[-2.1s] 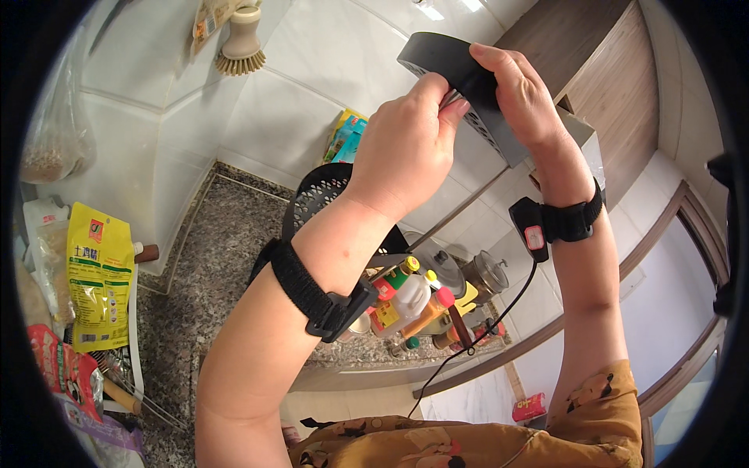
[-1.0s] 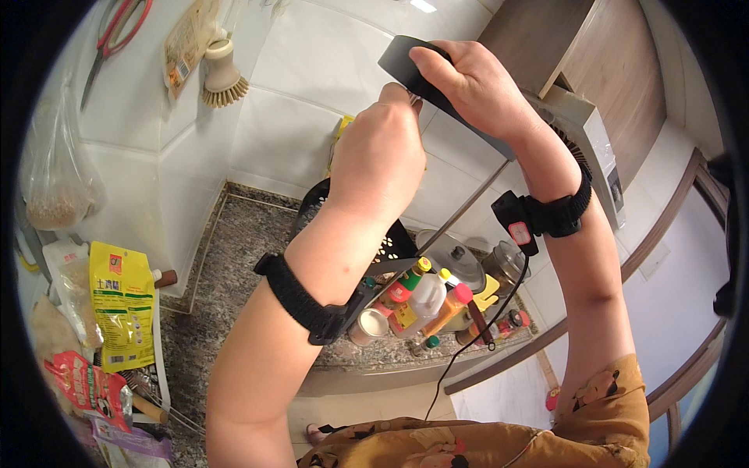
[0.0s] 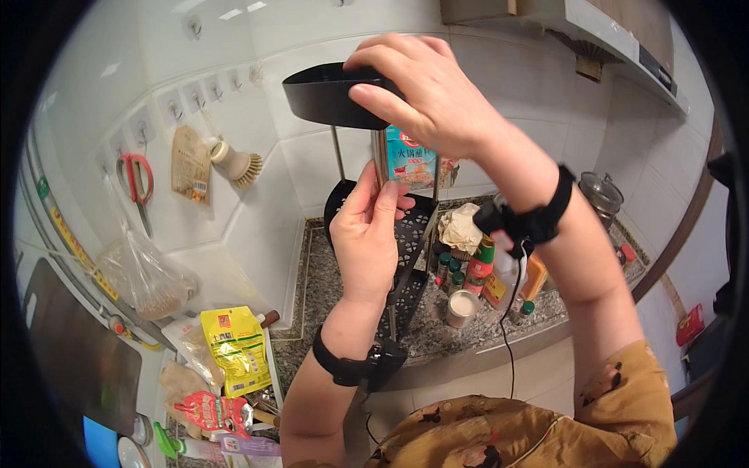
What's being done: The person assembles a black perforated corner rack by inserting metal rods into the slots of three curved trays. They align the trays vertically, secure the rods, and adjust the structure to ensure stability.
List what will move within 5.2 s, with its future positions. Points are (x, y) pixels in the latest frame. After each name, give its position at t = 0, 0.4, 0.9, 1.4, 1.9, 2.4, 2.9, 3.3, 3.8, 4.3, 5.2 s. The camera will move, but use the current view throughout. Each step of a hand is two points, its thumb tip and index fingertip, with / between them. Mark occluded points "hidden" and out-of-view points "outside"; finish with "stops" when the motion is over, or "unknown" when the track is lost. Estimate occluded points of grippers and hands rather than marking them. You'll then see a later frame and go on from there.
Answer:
black perforated curved tray: (342, 98) (405, 87) (390, 84) (365, 65) (329, 63) (324, 63) (331, 60) (332, 57) (353, 60) (360, 59) (349, 67)
black corner rack with metal rods: (407, 228) (431, 251) (469, 214) (475, 217) (447, 224) (447, 219) (450, 215) (452, 212) (455, 211) (461, 209) (453, 206)
left hand: (392, 184)/(379, 156) (398, 210)/(392, 177) (363, 111)/(423, 44) (360, 88)/(363, 43) (323, 56)/(318, 36) (326, 56)/(318, 40) (339, 60)/(336, 39) (343, 56)/(341, 14) (381, 64)/(390, 25) (389, 72)/(400, 35) (377, 88)/(397, 48)
right hand: (363, 92)/(367, 64) (414, 197)/(403, 167) (420, 196)/(408, 145) (426, 150)/(420, 98) (389, 122)/(380, 74) (393, 123)/(377, 82) (400, 125)/(383, 82) (402, 116)/(392, 77) (405, 109)/(395, 76) (414, 115)/(402, 86) (410, 118)/(391, 89)

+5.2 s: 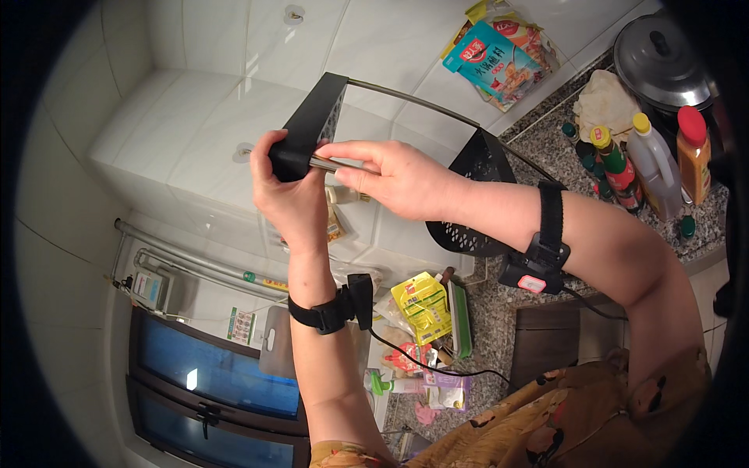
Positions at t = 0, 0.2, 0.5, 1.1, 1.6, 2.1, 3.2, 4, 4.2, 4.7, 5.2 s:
black perforated curved tray: (312, 125) (313, 129) (313, 131) (313, 147) (318, 141) (313, 177) (313, 177) (313, 177) (313, 177) (321, 163) (324, 159)
black corner rack with metal rods: (474, 175) (472, 179) (473, 182) (478, 191) (482, 204) (487, 208) (483, 193) (489, 196) stops
left hand: (317, 155)/(285, 134) (321, 160)/(289, 134) (321, 167)/(290, 132) (319, 187)/(288, 151) (321, 201)/(257, 180) (461, 239)/(457, 218) (517, 212)/(515, 183) (438, 200)/(415, 205) (371, 211)/(312, 236) (313, 192)/(274, 184) (316, 187)/(275, 179)
right hand: (337, 173)/(319, 154) (345, 176)/(332, 159) (348, 179)/(342, 165) (373, 200)/(372, 189) (476, 121)/(479, 114) (478, 128)/(482, 117) (490, 130)/(492, 124) (482, 123)/(482, 117) (482, 118)/(483, 113) (489, 118)/(488, 113) (494, 118)/(491, 112)

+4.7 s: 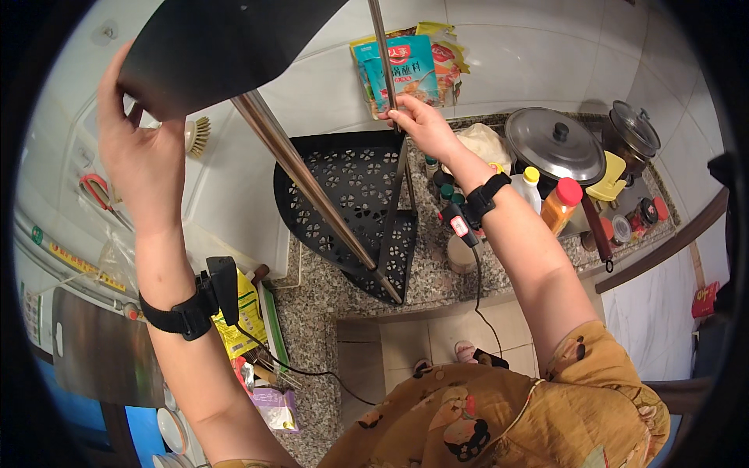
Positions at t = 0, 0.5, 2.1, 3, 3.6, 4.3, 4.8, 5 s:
black perforated curved tray: (222, 49) (238, 41) (220, 53) (237, 29) (246, 26) (261, 24) (248, 25) (243, 24)
black corner rack with metal rods: (345, 193) (349, 192) (304, 235) (284, 276) (283, 274) (285, 267) stops
left hand: (175, 93)/(140, 46) (186, 84)/(154, 33) (181, 109)/(119, 63) (354, 54)/(364, 39) (368, 45)/(378, 34) (377, 36)/(386, 43) (374, 33)/(387, 42) (370, 37)/(387, 49)
right hand: (390, 113)/(387, 108) (394, 116)/(390, 109) (231, 52)/(279, 1) outside outside outside outside outside

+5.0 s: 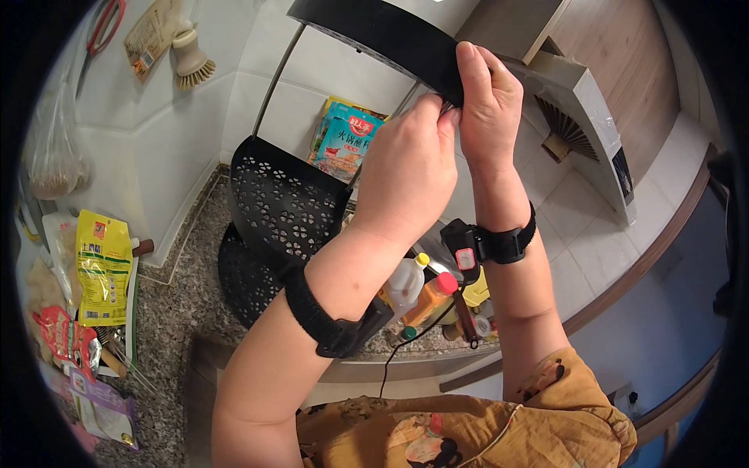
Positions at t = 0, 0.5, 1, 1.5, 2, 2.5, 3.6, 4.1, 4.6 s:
black perforated curved tray: (384, 39) (391, 44) (392, 49) (408, 53) (402, 46) (397, 46) (382, 38) stops
black corner rack with metal rods: (287, 205) (280, 200) (267, 205) (271, 202) (266, 195) (271, 191) (256, 197) stops
left hand: (452, 111)/(441, 120) (461, 118)/(450, 128) (468, 130)/(464, 135) (483, 141)/(479, 141) (483, 131)/(478, 147) (476, 133)/(470, 141) (465, 125)/(459, 129) (470, 126)/(465, 136) (476, 120)/(469, 143)
right hand: (456, 42)/(453, 76) (467, 52)/(458, 76) (480, 51)/(457, 58) (505, 67)/(481, 77) (494, 70)/(476, 75) (478, 57)/(460, 63) (475, 37)/(451, 48) (483, 43)/(461, 56) (477, 44)/(455, 57)

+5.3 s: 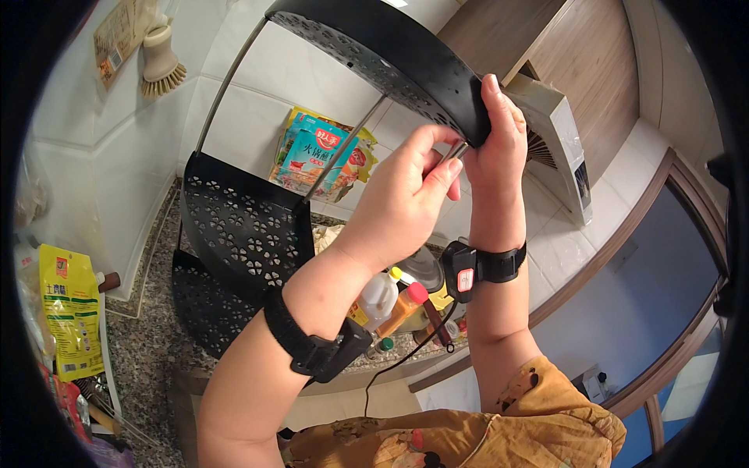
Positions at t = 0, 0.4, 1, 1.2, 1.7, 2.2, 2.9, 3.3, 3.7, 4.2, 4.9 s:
black perforated curved tray: (386, 61) (383, 57) (379, 51) (378, 50) (381, 51) (374, 51) (391, 81) (381, 73) (355, 64) (315, 57) (277, 11)
black corner rack with metal rods: (246, 228) (243, 228) (243, 225) (243, 226) (246, 228) (245, 224) (249, 206) (269, 230) (247, 227) (243, 239) (247, 246)
left hand: (459, 162)/(460, 150) (456, 160)/(461, 145) (450, 159)/(454, 139) (448, 158)/(452, 143) (441, 151)/(438, 138) (437, 148)/(436, 143) (426, 173)/(421, 169) (273, 144)/(270, 122) (176, 120)/(145, 79) (168, 109)/(168, 81) (198, 8)/(218, 28)
right hand: (489, 80)/(464, 89) (482, 73)/(457, 80) (476, 64)/(452, 76) (473, 62)/(445, 77) (468, 59)/(442, 67) (463, 60)/(433, 88) (438, 94)/(420, 131) (427, 85)/(412, 116) (440, 112)/(425, 108) (425, 85)/(416, 74) outside

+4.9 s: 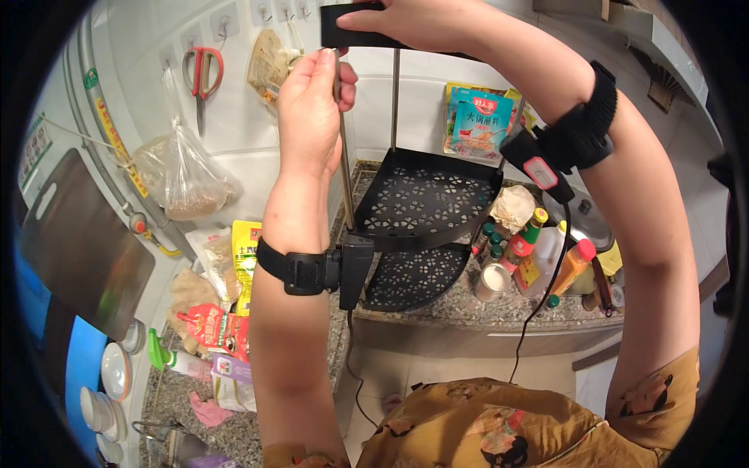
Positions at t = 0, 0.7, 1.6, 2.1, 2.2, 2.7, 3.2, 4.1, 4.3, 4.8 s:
black perforated curved tray: (380, 33) (391, 35) (394, 34) (387, 41) (407, 43) (403, 46) (418, 51) (426, 76) (425, 77) (428, 70)
left hand: (323, 50)/(346, 55) (343, 56)/(344, 31) (363, 50)/(364, 31) (293, 60)/(294, 37) (278, 27)/(279, 8) outside/(316, 7) (411, 15)/(372, 34) (426, 21)/(387, 47) (425, 21)/(382, 48) (409, 32)/(363, 44)
right hand: (339, 23)/(361, 20) (355, 16)/(379, 30) (367, 18)/(388, 25) (347, 5)/(353, 23) outside/(350, 11) (491, 17)/(486, 30) (500, 14)/(497, 23) (486, 32)/(480, 43) (485, 32)/(478, 44) (478, 30)/(474, 34)

